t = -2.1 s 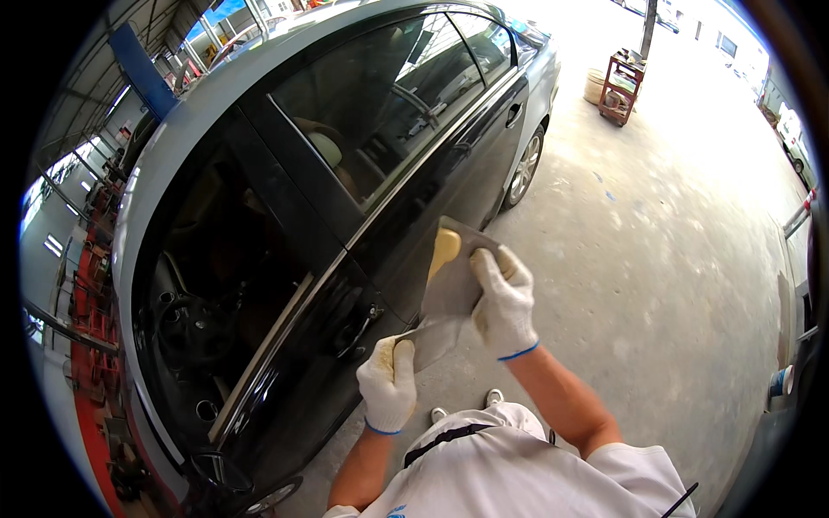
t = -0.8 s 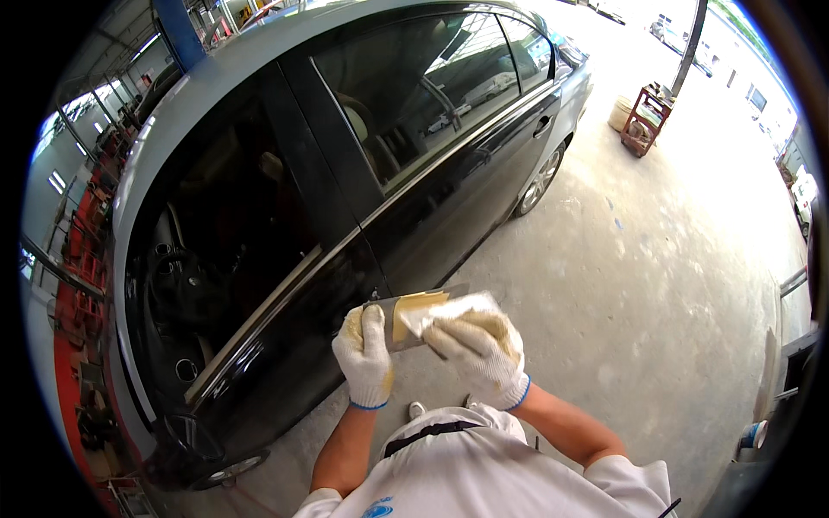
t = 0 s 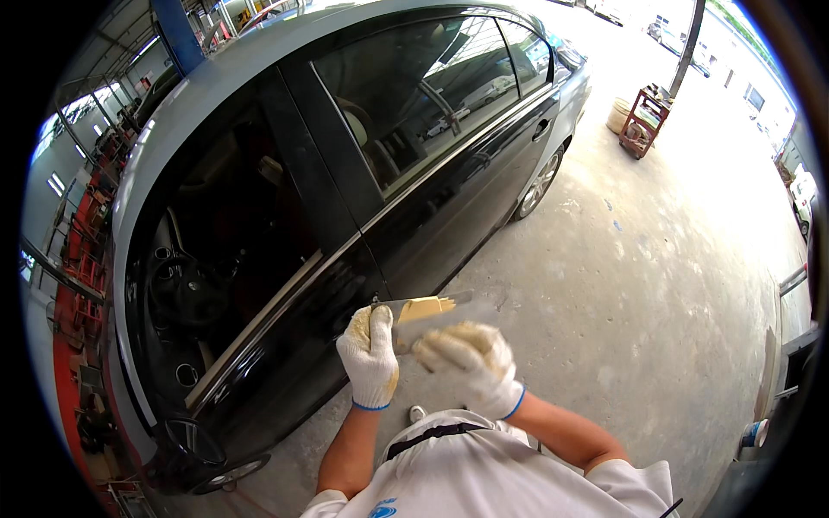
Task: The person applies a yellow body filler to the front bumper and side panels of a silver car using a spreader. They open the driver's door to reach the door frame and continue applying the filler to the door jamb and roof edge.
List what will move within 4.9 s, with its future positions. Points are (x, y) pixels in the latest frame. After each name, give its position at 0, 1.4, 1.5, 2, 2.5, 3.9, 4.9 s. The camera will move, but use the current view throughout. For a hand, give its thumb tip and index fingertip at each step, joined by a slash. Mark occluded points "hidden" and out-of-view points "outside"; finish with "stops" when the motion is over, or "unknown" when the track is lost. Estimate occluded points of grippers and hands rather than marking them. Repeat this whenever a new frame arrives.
metal putty knife with yellow filler: (414, 317) (427, 325) (432, 312) (441, 321) (480, 348) outside outside
rectangular metal spreader: (456, 326) (479, 297) (473, 323) (484, 317) (517, 321) (446, 424) (377, 352)
black car driver's door: (266, 320) (266, 320) (266, 320) (266, 320) (266, 320) (266, 320) (278, 335)
left hand: (378, 310)/(390, 318) (394, 308)/(405, 317) (396, 305)/(408, 313) (413, 312)/(424, 321) (432, 333)/(443, 340) outside outside
right hand: (449, 368)/(430, 349) (477, 332)/(462, 310) (460, 363)/(443, 346) (472, 371)/(458, 349) (532, 328)/(518, 316) (445, 419)/(439, 416) (369, 348)/(370, 339)

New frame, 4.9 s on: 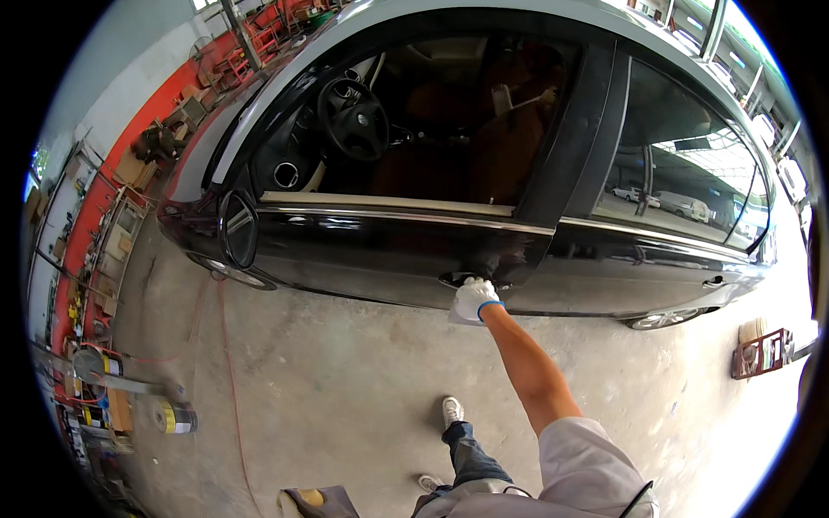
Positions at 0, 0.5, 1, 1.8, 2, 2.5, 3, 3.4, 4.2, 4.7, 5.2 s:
metal putty knife with yellow filler: (323, 502) outside outside (255, 515) outside (277, 397) (349, 132) (328, 107) (321, 141) hidden hidden
rectangular metal spreader: (460, 312) (403, 407) outside (557, 424) (519, 395) (463, 296) (470, 228) (459, 139) (282, 107) (262, 100) (261, 100)
black car driver's door: (395, 220) (382, 272) (309, 402) (225, 386) (253, 294) stops
left hand: (286, 497)/(297, 490) outside outside (211, 500)/(205, 489) (232, 508)/(231, 499) (236, 395)/(241, 387) (319, 142)/(331, 143) (310, 118)/(318, 118) (304, 147)/(314, 152) (357, 172)/(367, 172) (355, 177)/(365, 177)
right hand: (458, 303)/(465, 298) (398, 411)/(407, 397) outside (560, 411)/(554, 408) (517, 378)/(511, 378) (465, 277)/(459, 276) (479, 198)/(470, 200) (458, 138)/(469, 132) (274, 134)/(267, 121) (255, 126)/(248, 116) (255, 126)/(248, 115)

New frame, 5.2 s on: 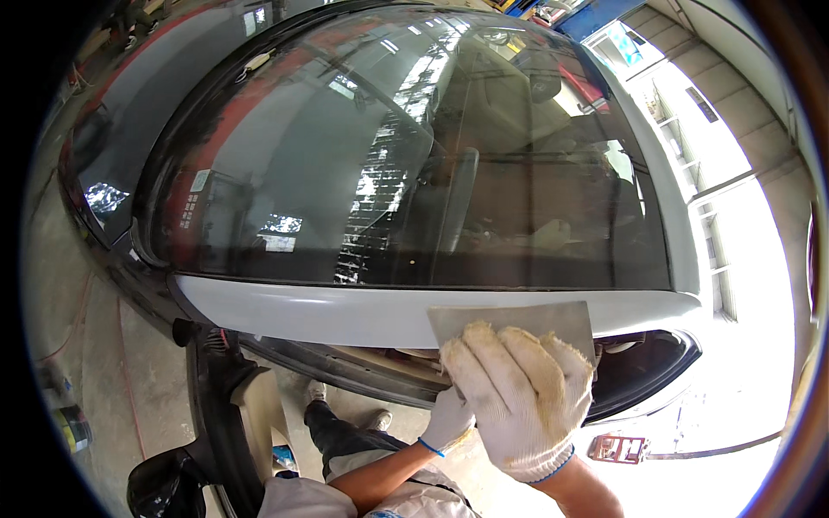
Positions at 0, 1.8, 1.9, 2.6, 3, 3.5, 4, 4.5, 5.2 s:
rectangular metal spreader: (512, 339) (523, 356) (525, 357) (493, 362) (504, 348) (499, 371) (584, 407) (632, 428) (625, 410)
left hand: (481, 396)/(481, 387) (441, 418)/(440, 389) (443, 419)/(442, 390) (458, 417)/(455, 398) (458, 410)/(455, 397) (461, 395)/(460, 389) (481, 394)/(480, 389) (478, 396)/(477, 404) (474, 389)/(472, 398)
right hand: (470, 394)/(460, 353) (484, 398)/(474, 374) (485, 398)/(476, 374) (450, 398)/(442, 381) (454, 391)/(446, 373) (465, 416)/(458, 392) (557, 435)/(561, 422) (599, 451)/(611, 438) (593, 437)/(600, 420)

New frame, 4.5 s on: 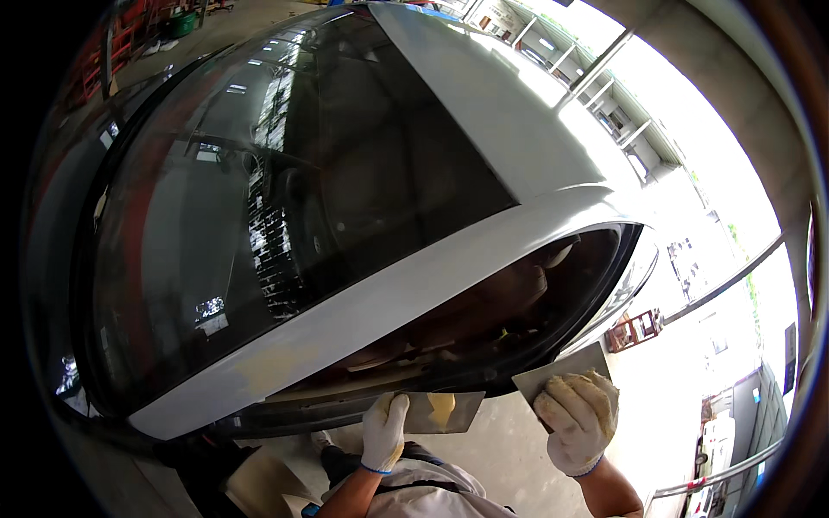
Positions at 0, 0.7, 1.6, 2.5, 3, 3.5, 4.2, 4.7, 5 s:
metal putty knife with yellow filler: (434, 412) (424, 412) (441, 399) (488, 369) (486, 356) (486, 357) (489, 351) stops
rectangular metal spreader: (563, 379) (541, 367) (574, 365) (604, 312) (594, 251) (592, 247) (609, 268) (602, 247) (600, 247)
left hand: (404, 398)/(410, 404) (393, 395)/(400, 402) (407, 383)/(413, 383) (460, 350)/(460, 363) (461, 339)/(462, 348) (462, 339)/(461, 346) (472, 333)/(470, 343) (476, 337)/(465, 341) (477, 332)/(472, 345)
right hand: (537, 415)/(537, 403) (513, 410)/(506, 395) (550, 401)/(547, 389) (580, 338)/(588, 325) (578, 278)/(586, 259) (579, 277)/(583, 258) (592, 286)/(601, 275) (583, 266)/(595, 253) (587, 267)/(594, 254)

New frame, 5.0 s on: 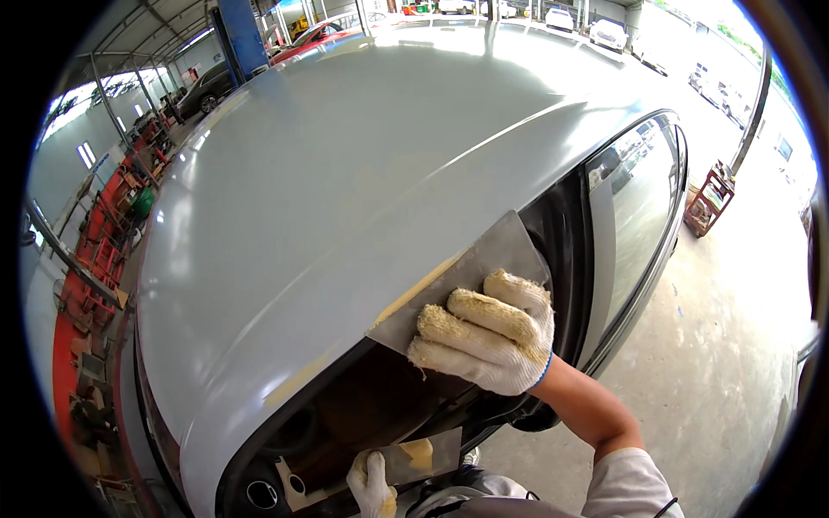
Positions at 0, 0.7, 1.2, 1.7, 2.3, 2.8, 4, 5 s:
metal putty knife with yellow filler: (417, 458) (417, 456) (416, 454) (416, 450) (422, 449) (427, 451) (467, 404) outside
rectangular metal spreader: (462, 293) (472, 286) (491, 316) (461, 288) (450, 325) (453, 308) (560, 363) (412, 508)
left hand: (375, 453)/(386, 460) (374, 452)/(386, 458) (375, 448)/(388, 451) (380, 448)/(381, 445) (379, 445)/(389, 447) (384, 445)/(395, 448) (410, 413)/(422, 409) (336, 494)/(347, 490)
right hand: (446, 352)/(417, 346) (448, 356)/(425, 346) (471, 376)/(447, 368) (445, 359)/(414, 345) (431, 389)/(403, 386) (437, 381)/(403, 375) (574, 356)/(566, 341) outside/(416, 508)

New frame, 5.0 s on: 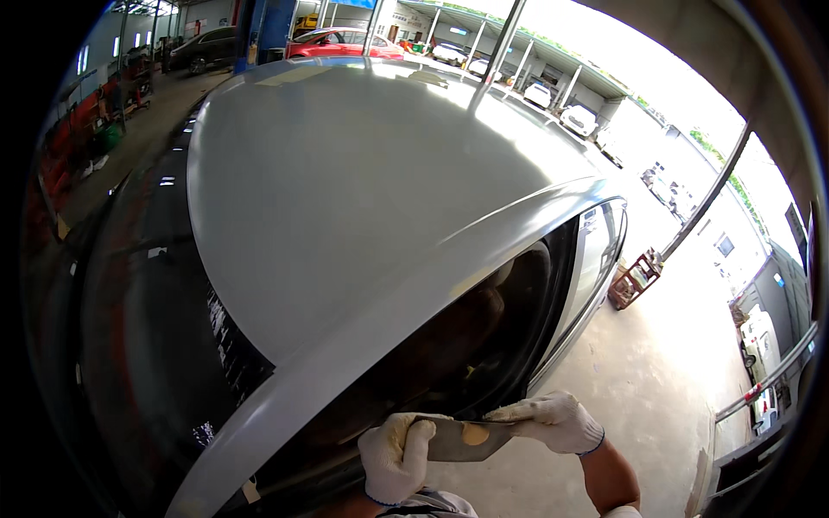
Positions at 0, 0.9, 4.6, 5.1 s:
metal putty knife with yellow filler: (464, 440) (437, 402) hidden hidden
rectangular metal spreader: (492, 421) (489, 441) (363, 344) (352, 347)
left hand: (430, 422)/(435, 418) (383, 403)/(386, 392) unknown
right hand: (514, 433)/(499, 416) (481, 469)/(465, 458) (349, 442)/(319, 404) (342, 436)/(304, 400)

